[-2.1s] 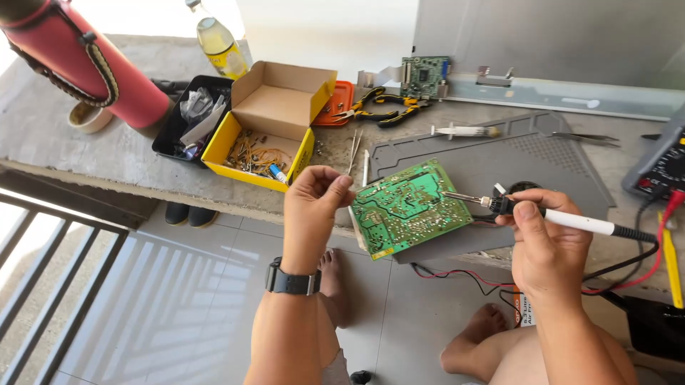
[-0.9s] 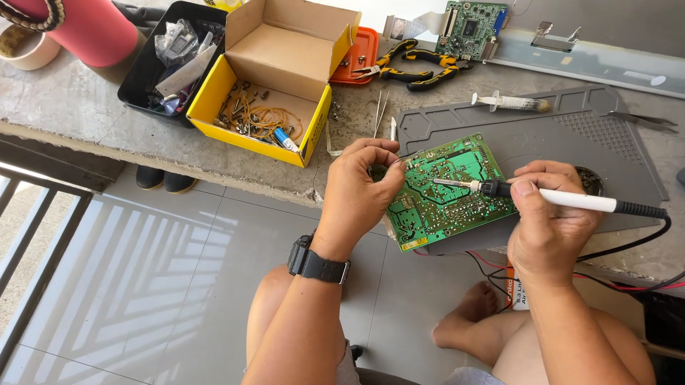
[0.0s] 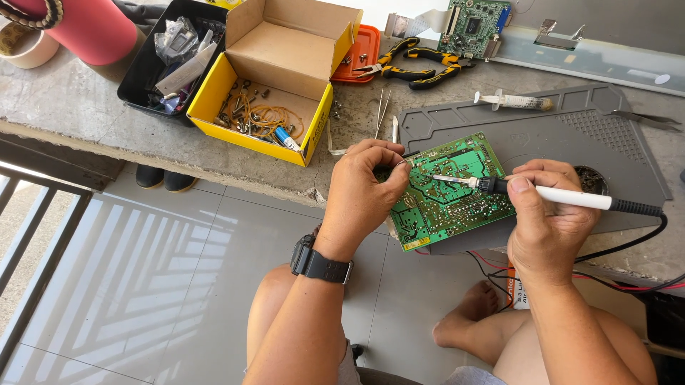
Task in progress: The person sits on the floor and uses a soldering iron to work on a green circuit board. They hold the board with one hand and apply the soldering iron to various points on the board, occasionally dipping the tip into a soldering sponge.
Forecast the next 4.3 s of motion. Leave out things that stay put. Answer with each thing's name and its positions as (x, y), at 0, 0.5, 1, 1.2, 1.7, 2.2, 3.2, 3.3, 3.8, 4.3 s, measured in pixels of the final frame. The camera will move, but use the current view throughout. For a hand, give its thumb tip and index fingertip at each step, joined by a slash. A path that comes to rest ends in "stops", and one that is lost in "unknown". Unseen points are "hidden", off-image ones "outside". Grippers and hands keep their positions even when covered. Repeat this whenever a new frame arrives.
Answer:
thin solder wire: (411, 157) (412, 156) (410, 155) (409, 153) (410, 153) (410, 153) (403, 145) stops
left hand: (403, 167)/(401, 175) (404, 167)/(402, 175) (403, 164)/(402, 169) (401, 162)/(400, 167) (403, 162)/(402, 166) (402, 163)/(401, 167) (396, 154)/(396, 160) stops

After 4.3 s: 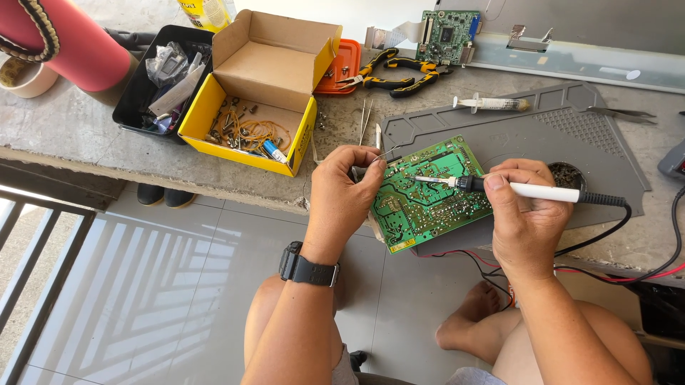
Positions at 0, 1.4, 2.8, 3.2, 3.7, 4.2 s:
white soldering iron: (518, 189) (518, 190) (543, 193) (661, 197) outside outside
thin solder wire: (386, 152) (389, 152) (388, 152) (389, 142) (413, 137) (440, 146)
left hand: (379, 162)/(380, 166) (381, 164)/(381, 167) (380, 163)/(380, 167) (380, 154)/(380, 159) (404, 151)/(405, 156) (431, 154)/(430, 156)
right hand: (494, 177)/(490, 182) (494, 177)/(491, 182) (524, 181)/(516, 187) (657, 181)/(649, 193) (670, 187)/(665, 200) (658, 182)/(655, 196)

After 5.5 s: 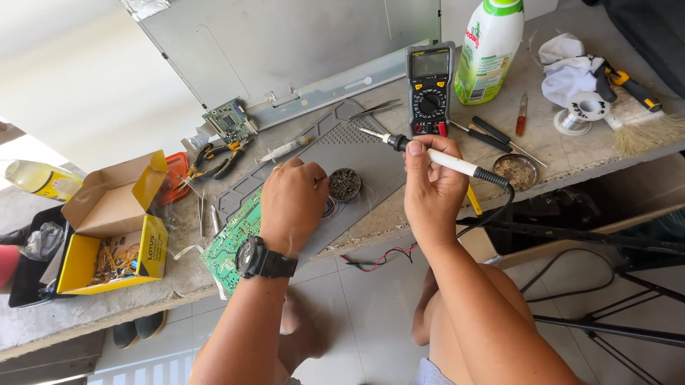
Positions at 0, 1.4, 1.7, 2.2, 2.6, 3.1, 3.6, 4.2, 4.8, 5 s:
white soldering iron: (431, 155) (413, 158) (344, 186) (303, 195) (303, 206) stops
thin solder wire: hidden hidden (182, 212) (192, 221) (210, 219) (218, 223) stops
left hand: (323, 182)/(320, 182) (225, 182)/(225, 184) (185, 219)/(184, 220) (194, 234)/(197, 236) (210, 232)/(212, 235) (218, 237)/(219, 238) stops
right hand: (414, 144)/(415, 140) (400, 149)/(402, 149) (322, 188)/(326, 182) (287, 199)/(289, 193) (284, 206)/(292, 204) (281, 211)/(287, 210) stops

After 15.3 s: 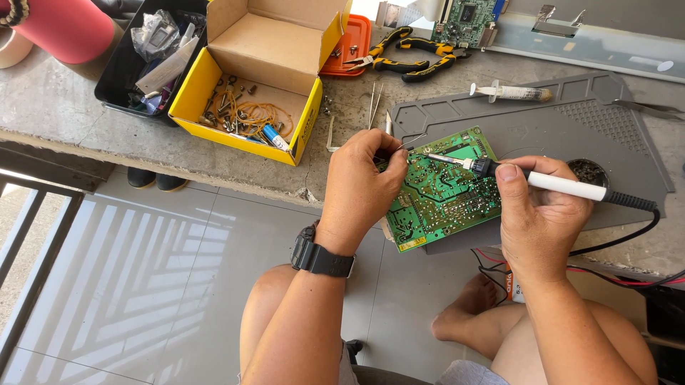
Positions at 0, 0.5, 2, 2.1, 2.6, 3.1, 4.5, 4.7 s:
white soldering iron: (539, 181) (539, 181) (550, 178) (546, 180) (589, 201) outside (550, 199) (548, 197)
thin solder wire: (412, 140) (414, 141) (405, 136) (405, 136) (400, 130) (395, 138) (410, 161) (415, 167)
left hand: (400, 154)/(397, 161) (402, 154)/(401, 159) (393, 151)/(393, 157) (392, 152)/(393, 156) (390, 144)/(392, 150) (387, 154)/(389, 151) (401, 171)/(400, 173) (402, 172)/(400, 174)
right hand: (507, 165)/(512, 168) (506, 166)/(511, 168) (524, 163)/(524, 168) (517, 166)/(521, 169) (563, 185)/(567, 186) outside (520, 184)/(520, 187) (520, 182)/(521, 186)

